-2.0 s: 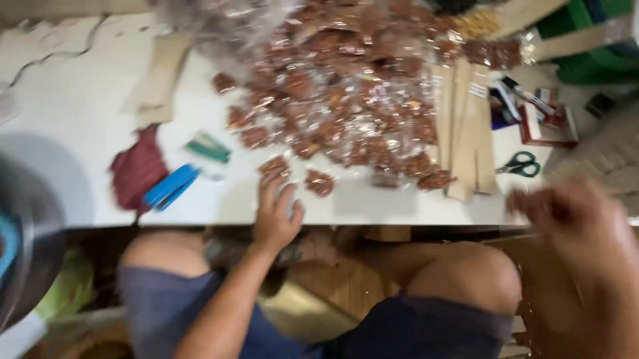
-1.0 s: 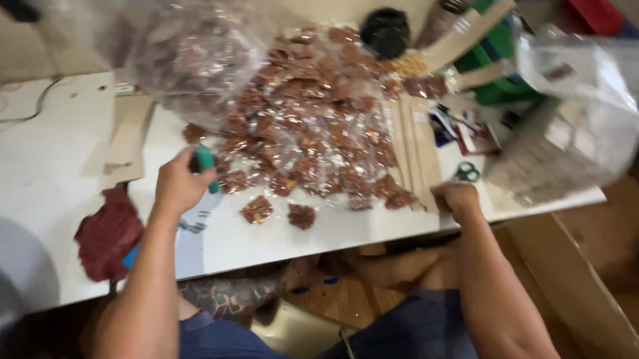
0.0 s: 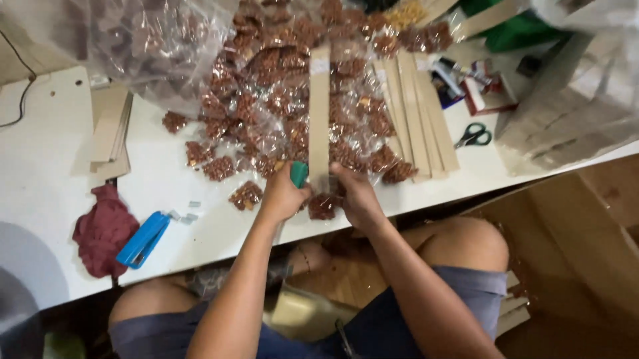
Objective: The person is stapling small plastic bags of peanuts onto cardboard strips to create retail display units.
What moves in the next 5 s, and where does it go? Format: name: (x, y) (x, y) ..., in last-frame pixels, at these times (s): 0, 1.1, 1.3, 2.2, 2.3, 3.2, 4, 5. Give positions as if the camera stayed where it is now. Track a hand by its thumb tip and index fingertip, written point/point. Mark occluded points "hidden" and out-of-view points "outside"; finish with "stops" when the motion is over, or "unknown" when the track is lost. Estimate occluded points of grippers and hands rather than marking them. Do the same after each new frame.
green stapler: (299, 175) (281, 160) (313, 152) (303, 153) (311, 147) (307, 149) (279, 152) (308, 129)
labelled cardboard strip: (319, 122) (294, 110) (357, 105) (354, 104) (347, 103) (337, 121) (343, 127) (330, 124)
small bag of peanuts: (321, 206) (317, 213) (340, 201) (342, 202) (341, 205) (329, 210) (331, 214) (331, 217)
left hand: (312, 190)/(304, 172) (291, 149)/(301, 154) (331, 154)/(310, 149) (318, 145)/(315, 147) (318, 132)/(322, 140) (320, 170)/(316, 151) (274, 164)/(272, 154) (322, 116)/(330, 129)
right hand: (328, 163)/(323, 166) (317, 194)/(321, 180) (348, 183)/(350, 174) (339, 174)/(341, 174) (336, 177)/(338, 177) (331, 170)/(331, 175) (341, 172)/(336, 168) (336, 165)/(331, 164)

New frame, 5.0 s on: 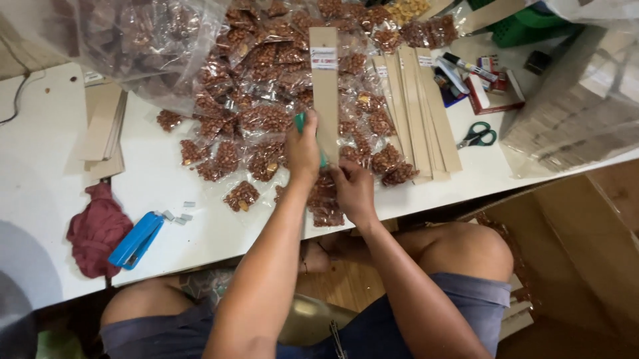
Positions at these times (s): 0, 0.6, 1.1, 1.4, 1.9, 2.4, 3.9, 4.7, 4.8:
green stapler: (303, 127) (311, 132) (301, 117) (347, 118) (327, 125) (337, 97) (315, 115) (326, 100) (332, 110)
labelled cardboard strip: (326, 122) (335, 134) (330, 133) (360, 150) (363, 138) (353, 139) (344, 159) (352, 161) (354, 161)
small bag of peanuts: (327, 217) (327, 225) (322, 223) (323, 227) (333, 221) (334, 227) (323, 243) stops
left hand: (317, 113)/(326, 127) (323, 168)/(316, 134) (315, 98)/(326, 116) (348, 130)/(340, 111) (345, 153)/(335, 144) (357, 89)/(360, 105) (331, 128)/(319, 114) (352, 125)/(333, 105) (352, 138)/(339, 114)
right hand: (333, 164)/(327, 163) (345, 140)/(334, 145) (328, 160)/(328, 158) (357, 161)/(352, 160) (364, 143)/(362, 152) (357, 146)/(354, 148) (348, 143)/(345, 134) (369, 135)/(363, 143) (370, 132)/(362, 137)

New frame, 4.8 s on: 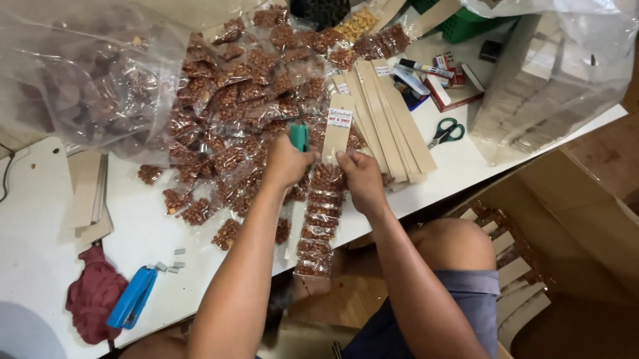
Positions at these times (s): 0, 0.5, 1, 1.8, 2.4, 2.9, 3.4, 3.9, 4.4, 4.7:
green stapler: (299, 138) (299, 123) (286, 158) (287, 124) (238, 167) (302, 127) (284, 128) (256, 173) (227, 249) (236, 256)
labelled cardboard strip: (327, 182) (322, 189) (320, 193) (316, 198) (311, 205) (310, 209) (311, 212) (314, 202) (604, 195) (616, 234)
small bag of peanuts: (313, 268) (310, 271) (308, 274) (312, 279) (306, 286) (306, 289) (308, 289) (320, 270) (495, 187) hidden
left hand: (322, 161)/(306, 140) (313, 110)/(323, 123) (278, 171)/(276, 158) (305, 115)/(304, 130) (236, 179)/(230, 168) (306, 151)/(305, 130) (291, 115)/(299, 133) (272, 152)/(269, 158) (233, 233)/(233, 229) (252, 233)/(257, 231)
right hand: (337, 153)/(330, 159) (331, 167)/(327, 170) (332, 159)/(326, 157) (323, 163)/(322, 165) (321, 156)/(319, 155) (312, 160)/(312, 158) (311, 161)/(310, 158) (305, 172)/(309, 169) outside (633, 231)/(623, 231)

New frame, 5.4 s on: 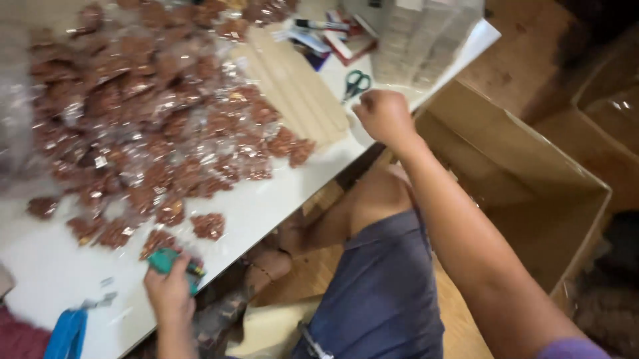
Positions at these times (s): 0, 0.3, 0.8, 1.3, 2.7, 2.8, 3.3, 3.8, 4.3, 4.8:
green stapler: (175, 267) (179, 258) (243, 158) (201, 165) (235, 160) (239, 172) (224, 168) (213, 160) (309, 155) (225, 172)
labelled cardboard strip: (305, 80) (307, 75) (257, 54) (227, 84) (280, 109) (264, 113) (242, 99) (226, 105) (335, 57) (249, 107)
small bag of peanuts: (301, 152) (301, 152) (281, 160) (253, 182) (297, 182) (282, 188) (273, 198) (275, 196) (339, 170) (277, 201)
left hand: (188, 254)/(179, 250) (200, 253)/(189, 254) (250, 169)/(243, 147) (234, 171)/(215, 165) (256, 164)/(253, 157) (254, 176)/(250, 172) (258, 172)/(239, 170) (214, 142)/(224, 148) (304, 161)/(300, 150) (264, 169)/(246, 163)
right hand: (360, 107)/(374, 116) (338, 110)/(341, 98) (283, 133)/(286, 149) (247, 169)/(246, 146) (291, 139)/(289, 158) (263, 162)/(275, 171) (264, 172)/(263, 168) (270, 170)/(270, 175) (346, 141)/(341, 132) (260, 165)/(265, 173)

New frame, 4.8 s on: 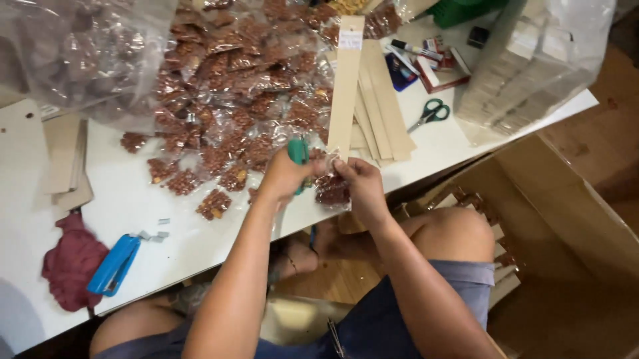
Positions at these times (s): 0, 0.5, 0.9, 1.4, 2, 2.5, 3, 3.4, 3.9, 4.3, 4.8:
green stapler: (298, 157) (288, 159) (286, 143) (271, 151) (265, 145) (242, 135) (273, 152) (271, 118) (302, 112) (287, 96) (296, 108)
labelled cardboard strip: (343, 105) (332, 112) (323, 112) (314, 128) (308, 122) (295, 128) (305, 131) (296, 131) (351, 125) (317, 117) (330, 112)
small bag of peanuts: (332, 197) (325, 208) (324, 212) (308, 211) (307, 214) (301, 221) (303, 222) (305, 225) (322, 204) (325, 200) (325, 196)
left hand: (334, 165)/(317, 154) (316, 164)/(300, 160) (299, 128)/(305, 138) (268, 159)/(264, 151) (289, 148)/(278, 151) (264, 142)/(255, 148) (301, 171)/(283, 158) (281, 102)/(294, 118) (320, 126)/(305, 117) (302, 118)/(296, 104) (320, 119)/(309, 119)
right hand: (333, 159)/(334, 168) (325, 165)/(325, 172) (321, 169)/(322, 174) (315, 153)/(313, 157) (303, 159)/(303, 159) (296, 165)/(297, 165) (303, 148)/(301, 149) (305, 154)/(304, 157) (343, 138)/(350, 131) (347, 93)/(319, 118) (328, 111)/(327, 119)

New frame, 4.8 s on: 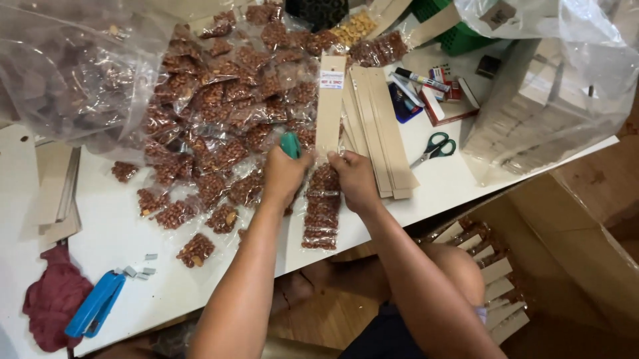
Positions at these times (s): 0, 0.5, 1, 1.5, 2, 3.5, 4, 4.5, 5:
green stapler: (291, 146) (276, 137) (259, 124) (269, 123) (227, 126) (266, 121) (229, 114) (271, 130) (265, 120)
labelled cardboard strip: (326, 152) (311, 166) (305, 172) (306, 167) (303, 181) (294, 190) (299, 193) (305, 190) (299, 195)
small bag of peanuts: (318, 241) (305, 257) (299, 260) (304, 258) (298, 272) (292, 279) (298, 282) stops
left hand: (316, 157)/(304, 157) (300, 140)/(286, 139) (277, 144)/(272, 124) (275, 104)/(287, 123) (220, 135)/(216, 127) (280, 107)/(291, 124) (225, 138)/(225, 116) (298, 147)/(284, 138) (273, 106)/(281, 121)
right hand: (324, 151)/(322, 159) (314, 166)/(311, 168) (339, 141)/(311, 159) (310, 160)/(309, 163) (306, 166)/(304, 159) (300, 165)/(296, 167) (303, 158)/(299, 156) (311, 149)/(310, 152) (298, 153)/(303, 149)

